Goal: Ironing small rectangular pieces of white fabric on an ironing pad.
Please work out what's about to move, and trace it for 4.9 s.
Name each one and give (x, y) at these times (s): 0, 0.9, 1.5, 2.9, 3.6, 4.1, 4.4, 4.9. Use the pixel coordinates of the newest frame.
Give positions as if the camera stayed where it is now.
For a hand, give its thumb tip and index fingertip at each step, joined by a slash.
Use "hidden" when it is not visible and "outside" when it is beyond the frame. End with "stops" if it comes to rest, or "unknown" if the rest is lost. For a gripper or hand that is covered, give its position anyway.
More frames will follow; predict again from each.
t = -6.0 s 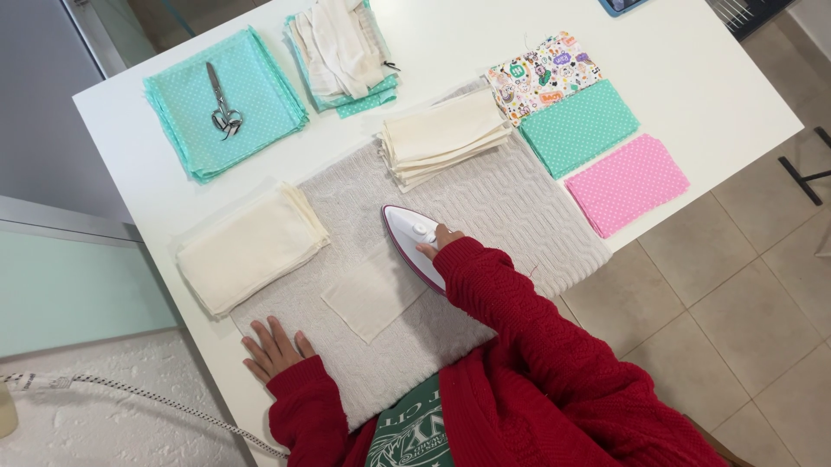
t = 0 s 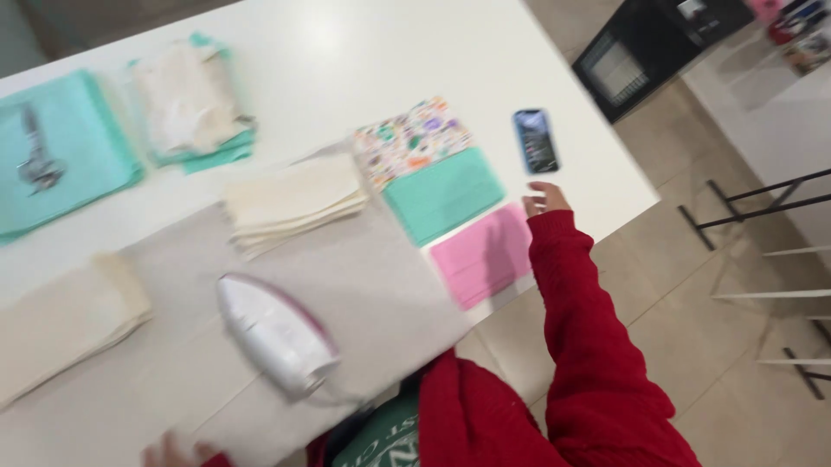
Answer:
white and purple iron: (279, 335) (279, 344) (219, 382) (295, 314) (211, 386) (340, 314) (396, 283) (404, 276)
small white fabric rectangle: (231, 367) (231, 367) (231, 367) (231, 367) (231, 367) (231, 367) (268, 336) (269, 306)
left hand: (200, 438)/(170, 430) outside/(133, 462) outside (150, 448)/outside (140, 448)/outside (249, 353)/(235, 331) (272, 315)/(256, 294) (275, 320)/(265, 313)
right hand: (527, 205)/(531, 187) (223, 380)/(263, 353) (168, 412)/(207, 387) (270, 312)/(301, 304) (179, 402)/(218, 376) (319, 314)/(349, 303) (394, 276)/(413, 266) (281, 320)/(273, 282)

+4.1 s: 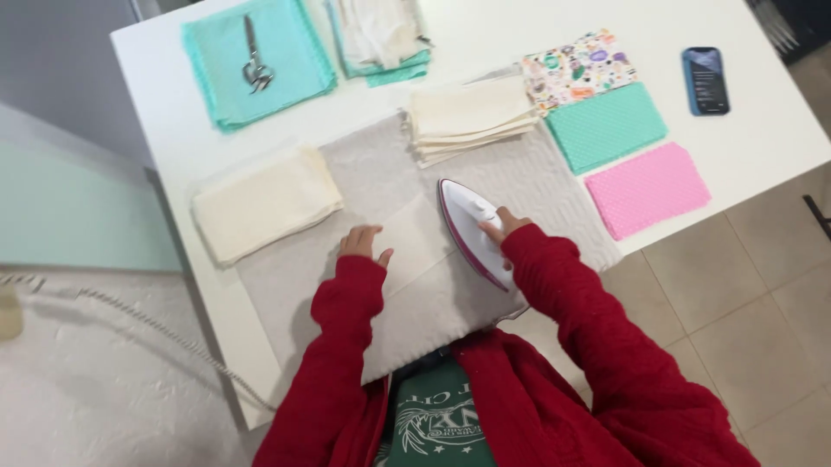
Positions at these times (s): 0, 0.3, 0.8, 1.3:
white and purple iron: (478, 232) (531, 213) (543, 207) (543, 207)
small white fabric rectangle: (410, 244) (409, 241) (415, 213) (407, 244)
left hand: (392, 253)/(383, 231) (405, 227)/(392, 206) (406, 233)/(398, 225) (348, 277)/(339, 266)
right hand: (468, 225)/(488, 223) (536, 204)/(551, 199) (413, 233)/(411, 197) (449, 238)/(448, 225)

